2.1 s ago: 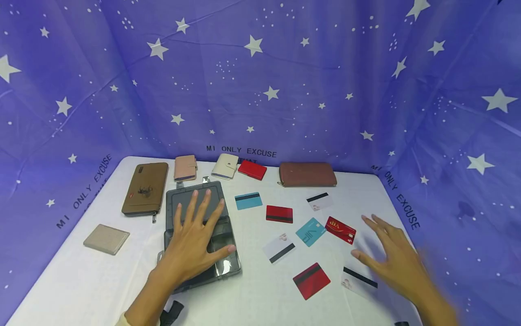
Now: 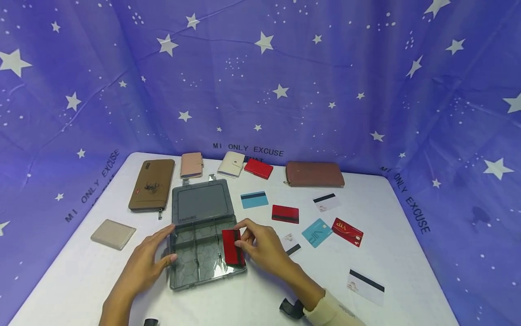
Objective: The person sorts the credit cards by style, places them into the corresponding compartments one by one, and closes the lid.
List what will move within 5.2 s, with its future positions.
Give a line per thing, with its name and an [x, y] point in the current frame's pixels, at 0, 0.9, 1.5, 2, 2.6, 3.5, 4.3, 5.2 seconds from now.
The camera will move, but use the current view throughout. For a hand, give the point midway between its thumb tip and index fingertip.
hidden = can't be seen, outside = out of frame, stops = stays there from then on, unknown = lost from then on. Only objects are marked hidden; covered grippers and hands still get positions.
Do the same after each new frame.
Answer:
light blue card with black stripe: [254, 199] [253, 201] [253, 209] [231, 217] [209, 260] [205, 262] stops
red card with black stripe: [285, 214] [285, 214] [285, 214] [285, 214] [285, 214] [283, 213] [267, 219] [229, 255]
right hand: [245, 238] [257, 202] [261, 203] [246, 205] [225, 242] [291, 214] [277, 210] [259, 241]

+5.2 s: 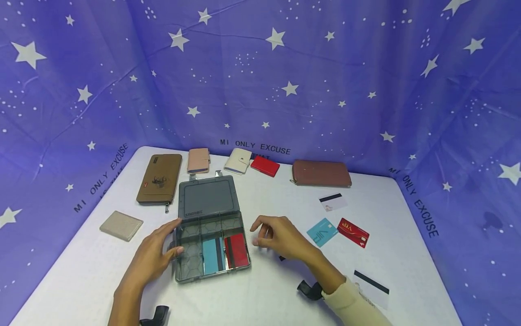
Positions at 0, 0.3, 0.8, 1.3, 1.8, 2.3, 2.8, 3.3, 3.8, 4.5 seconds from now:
white card with black stripe: [288, 248] [287, 249] [273, 252] [221, 249] [196, 259] [192, 258] stops
light blue VIP card: [322, 232] [322, 232] [322, 232] [322, 232] [322, 232] [322, 232] [322, 232] [320, 230] [309, 241] [239, 246]
right hand: [264, 238] [290, 248] [281, 244] [234, 234] [213, 245] [209, 242] [259, 233] [320, 233] [316, 240] [252, 234]

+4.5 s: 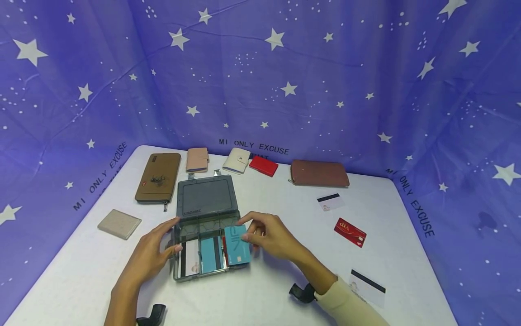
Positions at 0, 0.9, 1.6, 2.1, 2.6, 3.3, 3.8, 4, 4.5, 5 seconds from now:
light blue VIP card: [237, 244] [212, 254] stops
white card with black stripe: [330, 202] [330, 202] [329, 202] [325, 212] [280, 227] [196, 253] [189, 257] stops
right hand: [251, 233] [254, 226] [335, 203] [330, 210] [287, 215] [214, 236] [242, 231] [272, 229] [339, 233] [354, 239]

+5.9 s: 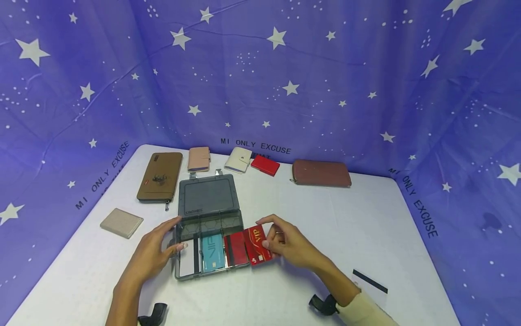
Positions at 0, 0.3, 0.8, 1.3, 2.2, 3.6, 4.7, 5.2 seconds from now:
gray plastic compartment box with hinged lid: [212, 225] [212, 225] [212, 225] [212, 225] [212, 225] [211, 224] [212, 232] [213, 241]
red VIP card: [257, 244] [239, 245] [235, 247] [235, 247] [235, 247] [235, 247] [235, 247] hidden
white card with black stripe: [370, 286] [370, 286] [370, 286] [366, 282] [287, 271] [191, 256] [191, 256] hidden
right hand: [271, 234] [253, 234] [290, 248] [361, 273] [300, 256] [246, 194] [256, 193] [240, 251]

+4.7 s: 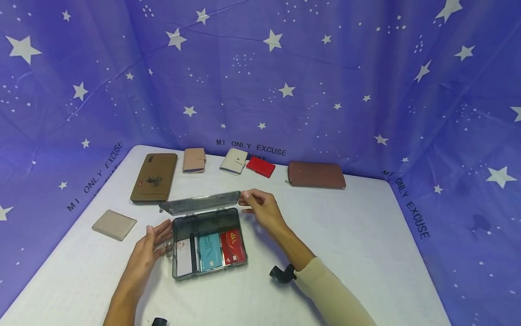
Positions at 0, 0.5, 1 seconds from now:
left hand: [172, 224] [191, 228] [208, 246]
right hand: [252, 195] [236, 252] [237, 250]

